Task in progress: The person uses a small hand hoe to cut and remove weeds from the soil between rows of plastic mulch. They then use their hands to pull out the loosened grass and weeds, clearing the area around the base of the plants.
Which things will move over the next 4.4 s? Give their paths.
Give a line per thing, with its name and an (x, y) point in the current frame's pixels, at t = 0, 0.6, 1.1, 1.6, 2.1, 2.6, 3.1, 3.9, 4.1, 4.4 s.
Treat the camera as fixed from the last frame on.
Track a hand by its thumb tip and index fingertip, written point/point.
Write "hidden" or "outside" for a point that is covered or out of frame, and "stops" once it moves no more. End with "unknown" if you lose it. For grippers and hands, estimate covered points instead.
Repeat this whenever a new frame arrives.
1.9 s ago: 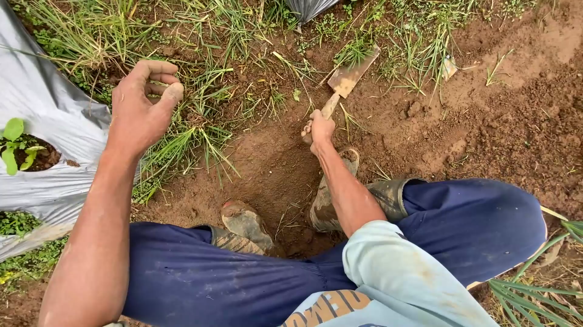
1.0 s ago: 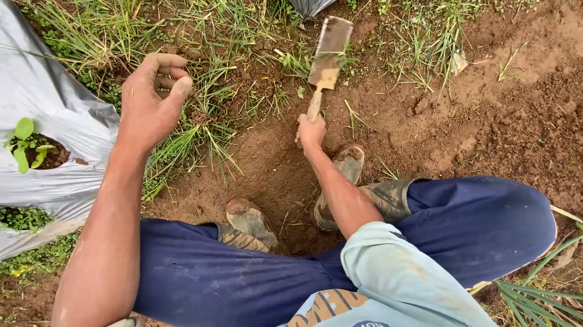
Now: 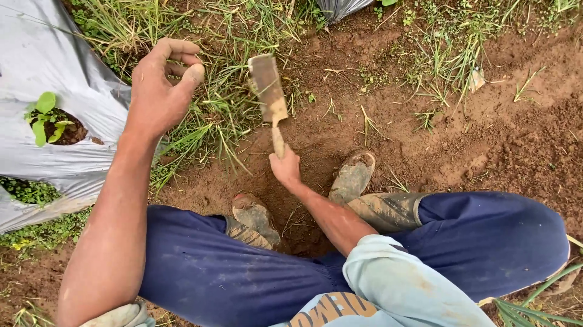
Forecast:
small hand hoe with wooden handle: (273, 107) (259, 101) (234, 121) (227, 94) (257, 57) (241, 107) stops
left hand: (197, 70)/(199, 54) (116, 54)/(113, 39) (110, 55)/(97, 49) (119, 56)/(118, 52) (119, 60)/(117, 60) (113, 57)/(108, 55) (115, 68)/(111, 53) (166, 94)/(166, 80) stops
right hand: (272, 157)/(278, 148) (260, 153)/(262, 150) (247, 167)/(249, 157) (240, 138)/(243, 129) (252, 111)/(255, 110) (255, 150)/(256, 142) (255, 150)/(257, 145) (255, 152)/(259, 149) stops

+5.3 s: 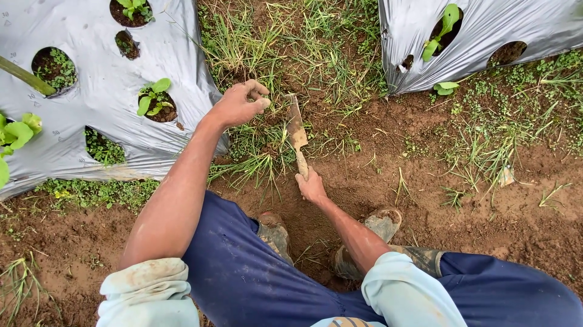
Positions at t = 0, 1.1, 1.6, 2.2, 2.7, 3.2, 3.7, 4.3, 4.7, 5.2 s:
small hand hoe with wooden handle: (297, 136) (307, 132) (340, 90) (329, 96) (307, 126) (357, 141) (352, 139) (316, 150) (326, 140) (289, 116)
left hand: (265, 103)/(266, 94) (265, 103)/(266, 93) (274, 108)/(278, 99) (284, 108)/(287, 99) (284, 104)/(287, 97) (290, 104)/(292, 98) (288, 103)/(291, 97) (295, 102)/(298, 95) (277, 104)/(280, 96) (263, 114)/(267, 114)
right hand: (296, 177)/(300, 177) (301, 173)/(306, 176) (329, 121)/(331, 129) (324, 132)/(329, 137) (304, 165)/(309, 170) (335, 171)/(336, 174) (331, 174)/(334, 177) (303, 181)/(305, 183) (310, 176)/(313, 178) (291, 157)/(293, 158)

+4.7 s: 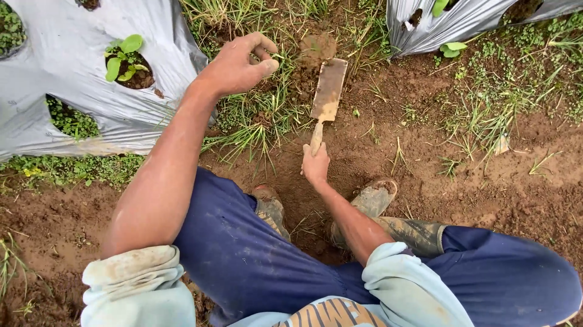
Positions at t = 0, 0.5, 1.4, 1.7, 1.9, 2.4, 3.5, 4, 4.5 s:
small hand hoe with wooden handle: (324, 107) (281, 79) (195, 14) stops
left hand: (273, 64)/(276, 55) (257, 77)/(261, 76) (133, 98)/(122, 97) (142, 100)/(130, 97) (147, 100)/(130, 98) (130, 105)/(125, 104) (68, 135)/(69, 140) (102, 137)/(75, 120) (100, 128)/(81, 114)
right hand: (306, 146)/(309, 148) (286, 126)/(288, 127) (141, 61)/(139, 51) (139, 62)/(139, 54) (138, 47)/(139, 46) (104, 107)/(93, 107) (86, 84)/(67, 76) (69, 69)/(31, 57) (64, 69)/(30, 55)

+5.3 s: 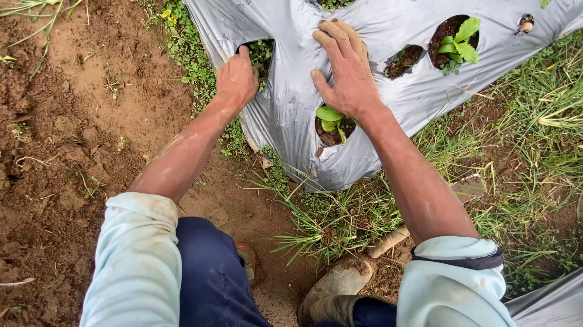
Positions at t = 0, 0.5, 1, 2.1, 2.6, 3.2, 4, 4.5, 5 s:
clump of small-leaved green weeds: (261, 57) (259, 59) (261, 52) (263, 48) (265, 66) (417, 230) hidden hidden hidden
left hand: (244, 66)/(246, 58) (254, 67)/(251, 56) (267, 53)/(242, 38) (271, 46)/(260, 50) (260, 48)/(248, 40) (387, 217)/(378, 195) (342, 116)/(337, 95) (330, 114)/(319, 80) (326, 115)/(319, 81)
right hand: (312, 72)/(314, 35) (315, 73)/(317, 34) (316, 74)/(316, 35) (314, 75)/(315, 35) (316, 75)/(316, 35) (342, 72)/(335, 50) (372, 70)/(370, 70) stops

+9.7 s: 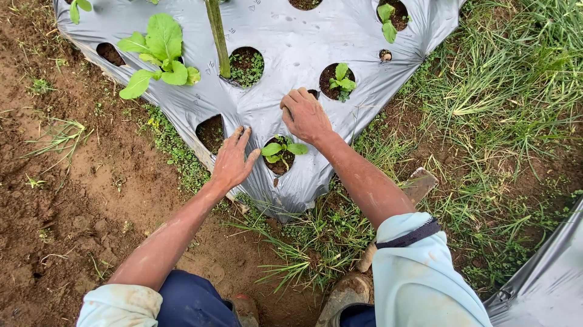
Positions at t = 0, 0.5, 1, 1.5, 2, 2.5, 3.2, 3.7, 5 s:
left hand: (257, 150)/(250, 129) (259, 150)/(250, 129) (258, 151)/(250, 130) (259, 151)/(250, 129) (259, 151)/(250, 129) (259, 151)/(250, 130) (253, 142)/(241, 119) (258, 113)/(232, 94) (254, 113)/(232, 95)
right hand: (285, 111)/(284, 111) (285, 111)/(284, 111) (285, 110)/(285, 111) (285, 111)/(285, 111) (285, 111)/(285, 111) (286, 112)/(285, 112) (286, 114)/(281, 103) (267, 86)/(269, 64) (242, 67)/(244, 69)

